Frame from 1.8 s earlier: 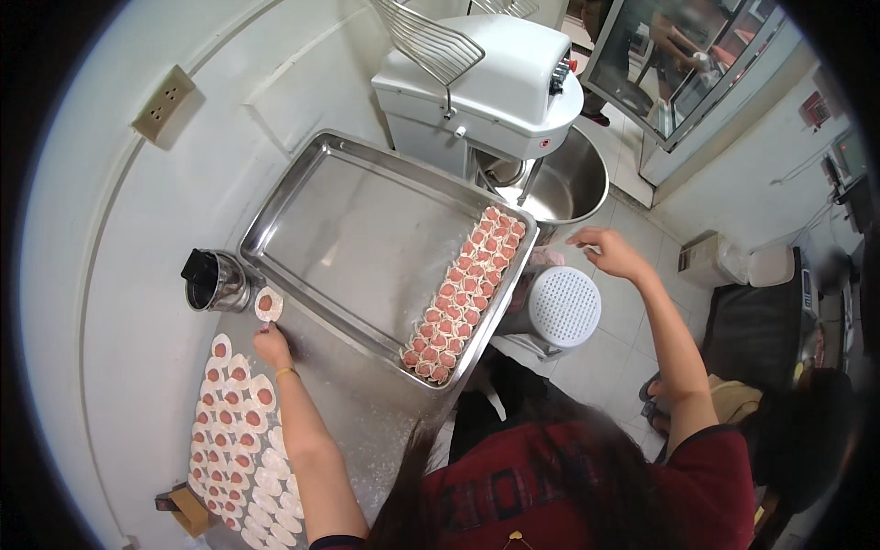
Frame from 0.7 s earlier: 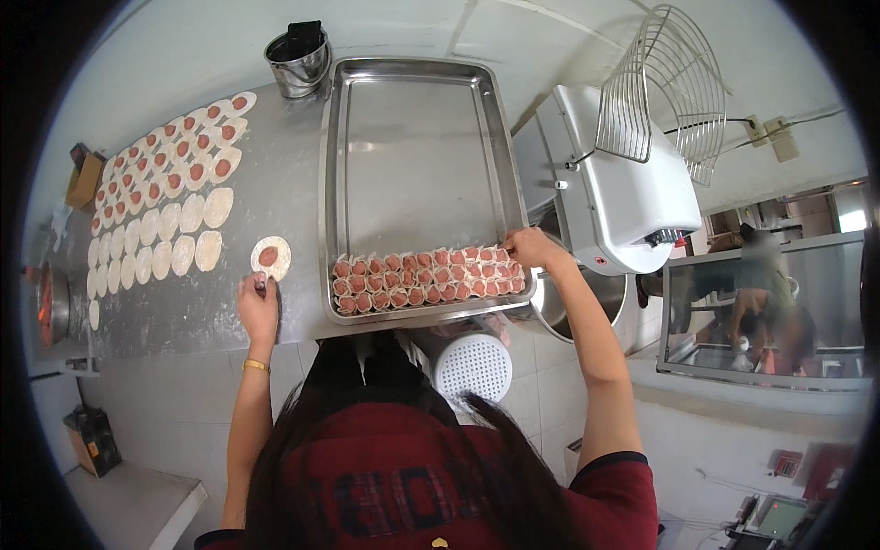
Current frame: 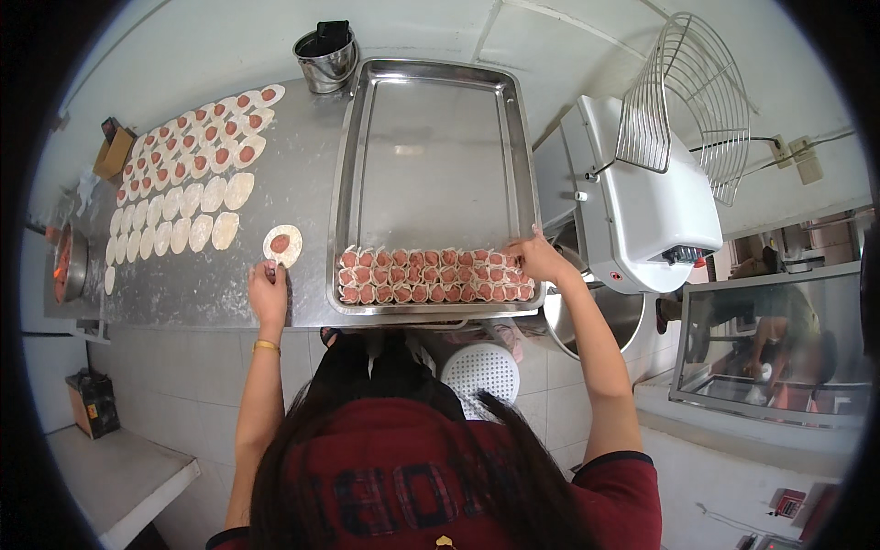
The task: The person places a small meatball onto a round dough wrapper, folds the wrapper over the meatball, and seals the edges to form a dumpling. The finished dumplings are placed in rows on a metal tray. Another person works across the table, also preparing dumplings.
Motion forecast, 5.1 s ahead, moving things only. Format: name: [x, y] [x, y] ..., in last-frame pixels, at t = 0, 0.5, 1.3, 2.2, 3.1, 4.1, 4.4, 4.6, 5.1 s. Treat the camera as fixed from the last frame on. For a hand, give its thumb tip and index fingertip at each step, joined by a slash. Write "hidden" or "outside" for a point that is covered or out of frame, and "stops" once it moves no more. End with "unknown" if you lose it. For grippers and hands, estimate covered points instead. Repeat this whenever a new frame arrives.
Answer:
meat-filled dumpling wrapper: [282, 245] [282, 245] [287, 248] [299, 260] [293, 270] [296, 269] [299, 277] stops
left hand: [279, 266]/[271, 268] [279, 267]/[271, 268] [273, 256]/[267, 243] [285, 265]/[287, 256] [275, 278]/[283, 262] [283, 282]/[282, 269] [295, 288]/[288, 278] [297, 285]/[291, 269] [301, 288]/[296, 276]
right hand: [524, 264]/[502, 252] [516, 269]/[487, 253] [366, 268]/[353, 240] [311, 265]/[316, 256] [311, 278]/[308, 266] [302, 281]/[303, 266] [309, 280]/[304, 265] stops

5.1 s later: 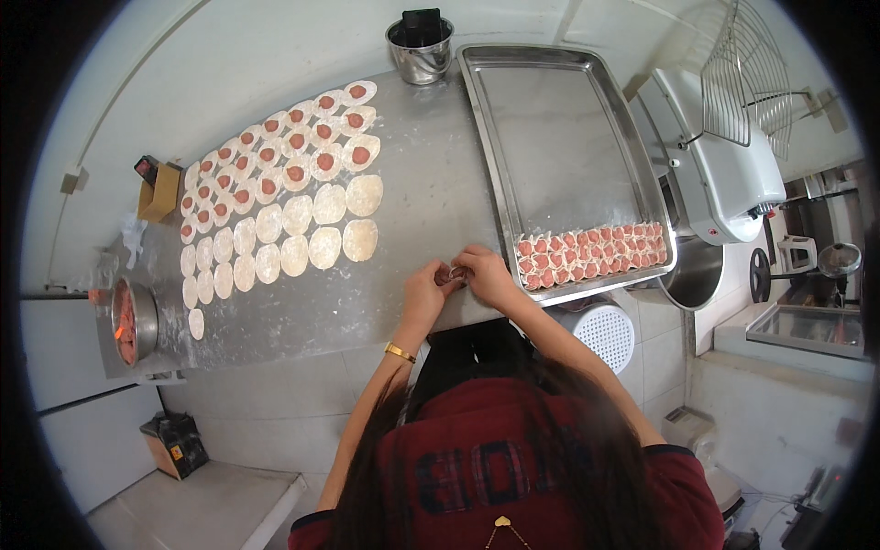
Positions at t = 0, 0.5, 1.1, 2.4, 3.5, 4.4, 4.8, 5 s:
meat-filled dumpling wrapper: [455, 272] [456, 269] [455, 268] [480, 237] [520, 231] stops
left hand: [454, 285]/[446, 273] [458, 279]/[449, 270] [455, 278]/[450, 264] [434, 282]/[427, 270] [426, 286]/[420, 275] [345, 111]/[337, 116] [337, 94]/[342, 100] [330, 93]/[338, 95]
right hand: [467, 274]/[456, 261] [468, 271]/[459, 262] [468, 273]/[464, 252] [487, 245]/[478, 232] [527, 239]/[508, 226] [630, 298]/[630, 278] [582, 323]/[581, 294] [545, 321]/[544, 294]

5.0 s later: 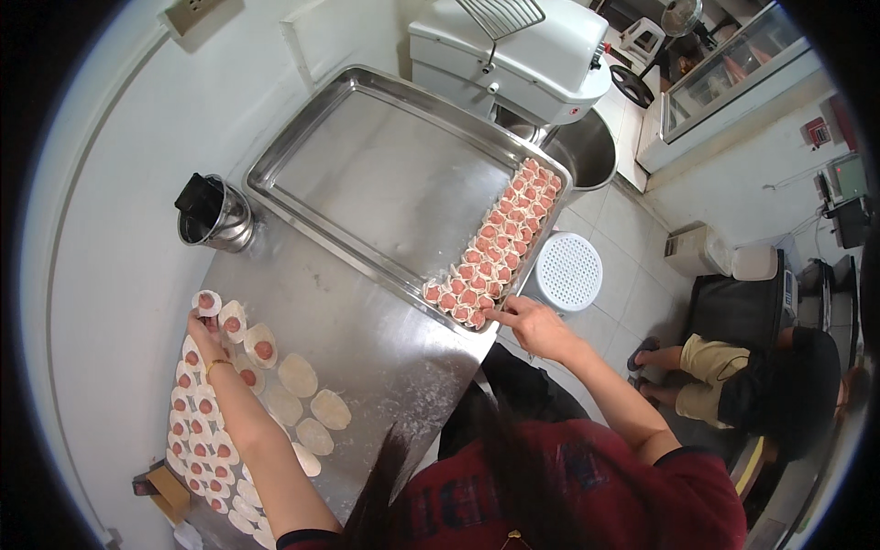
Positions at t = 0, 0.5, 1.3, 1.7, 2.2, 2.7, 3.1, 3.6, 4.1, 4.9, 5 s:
meat-filled dumpling wrapper: [206, 302] [272, 305] [429, 401] [440, 397] [415, 391] [408, 394] [414, 386] [421, 378] [423, 374] stops
left hand: [193, 308]/[200, 302] [260, 334]/[268, 317] [405, 411]/[407, 395] [416, 400]/[410, 381] [416, 392]/[402, 380] [414, 393]/[406, 390] [414, 389]/[404, 387] [428, 375]/[411, 373] [421, 379]/[409, 377] [424, 372]/[412, 368] [424, 372]/[412, 368]
right hand: [514, 330]/[493, 313] [425, 336]/[403, 317] [469, 301]/[446, 301] [435, 355]/[423, 358] [429, 365]/[415, 358] [420, 377]/[409, 369] [426, 369]/[409, 360] [429, 355]/[416, 356] [425, 370]/[418, 369] [423, 360]/[414, 361] [424, 351]/[410, 352]

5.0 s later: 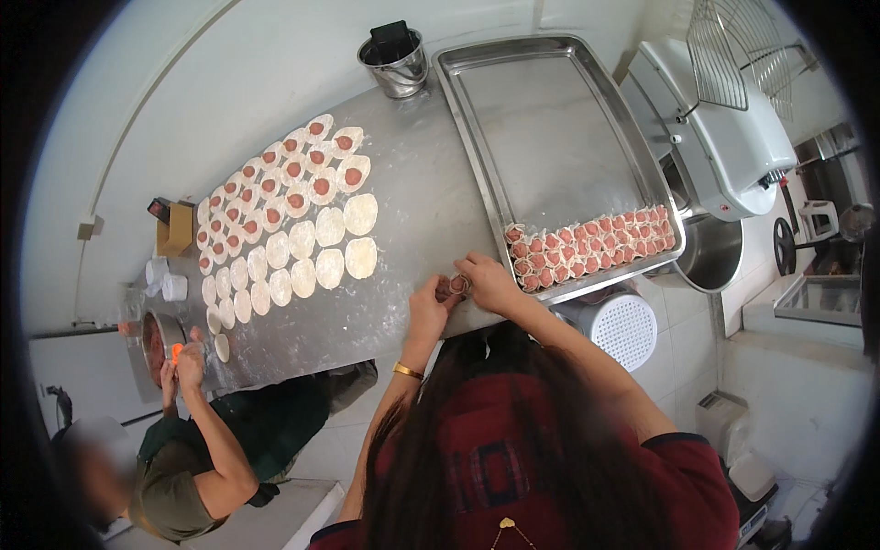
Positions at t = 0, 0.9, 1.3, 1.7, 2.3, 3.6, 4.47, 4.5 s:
meat-filled dumpling wrapper: [458, 285] [456, 277] [489, 220] [506, 216] stops
meat-filled dumpling wrapper: [318, 128] [318, 128] [318, 128] [318, 128] [318, 128] [313, 129] [438, 287] [438, 288]
left hand: [456, 294]/[450, 284] [453, 288]/[448, 269] [443, 290]/[430, 268] [442, 320]/[432, 300] [451, 325]/[440, 307] [306, 131]/[311, 125] [431, 297]/[429, 282] [434, 299]/[431, 284]
right hand: [470, 277]/[459, 269] [465, 280]/[457, 273] [490, 229]/[486, 213] [519, 217]/[503, 207] [524, 218]/[510, 208] [591, 262]/[588, 242] [453, 284]/[447, 276] [453, 288]/[446, 278]

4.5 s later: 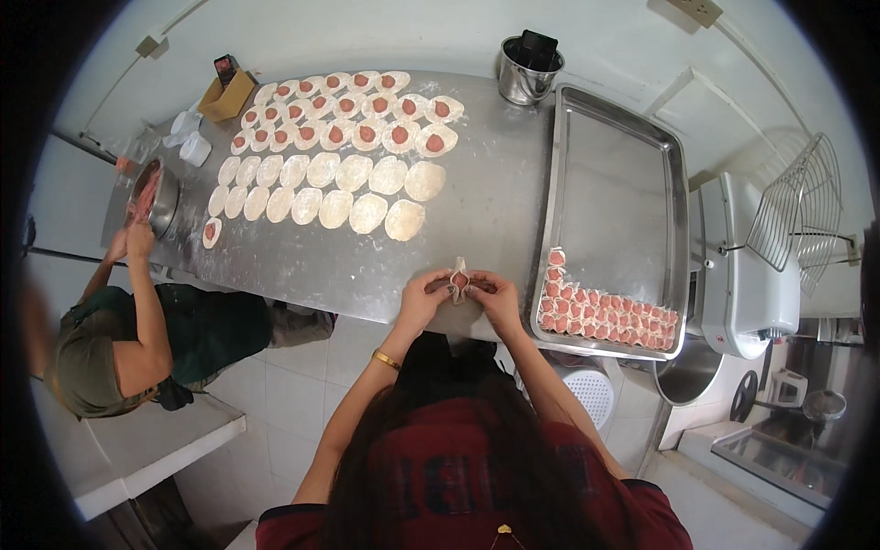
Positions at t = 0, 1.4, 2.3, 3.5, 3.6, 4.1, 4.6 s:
meat-filled dumpling wrapper: [459, 280] [471, 288] [478, 282] [557, 230] [556, 233] [554, 232] [558, 239]
left hand: [448, 289]/[451, 274] [469, 299]/[463, 287] [471, 292]/[465, 282] [449, 302]/[450, 294] [449, 304]/[450, 294] [446, 303]/[449, 294] [437, 239]/[436, 235]
right hand: [470, 287]/[467, 276] [485, 292]/[477, 279] [488, 287]/[478, 276] [563, 245]/[552, 226] [564, 246]/[552, 227] [552, 243]/[549, 237] [562, 255]/[554, 236]

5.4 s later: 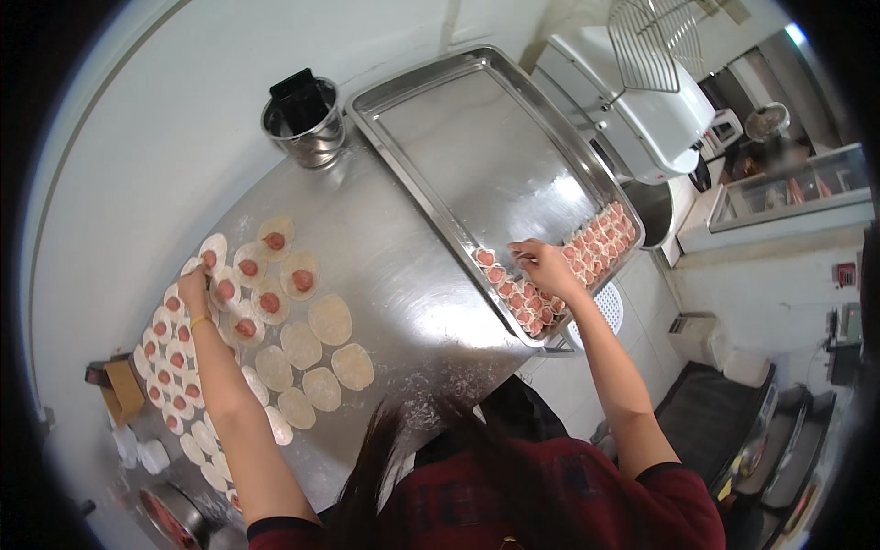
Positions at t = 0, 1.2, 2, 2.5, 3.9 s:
meat-filled dumpling wrapper: [210, 256] [403, 341] [423, 359] [437, 355] [448, 356]
left hand: [197, 264]/[200, 274] [378, 357]/[384, 340] [420, 369]/[414, 362] [437, 367]/[427, 360] [450, 359]/[439, 357]
right hand: [524, 261]/[512, 247] [424, 307]/[412, 308] [436, 349]/[427, 343] [450, 350]/[431, 336] [459, 345]/[441, 343]

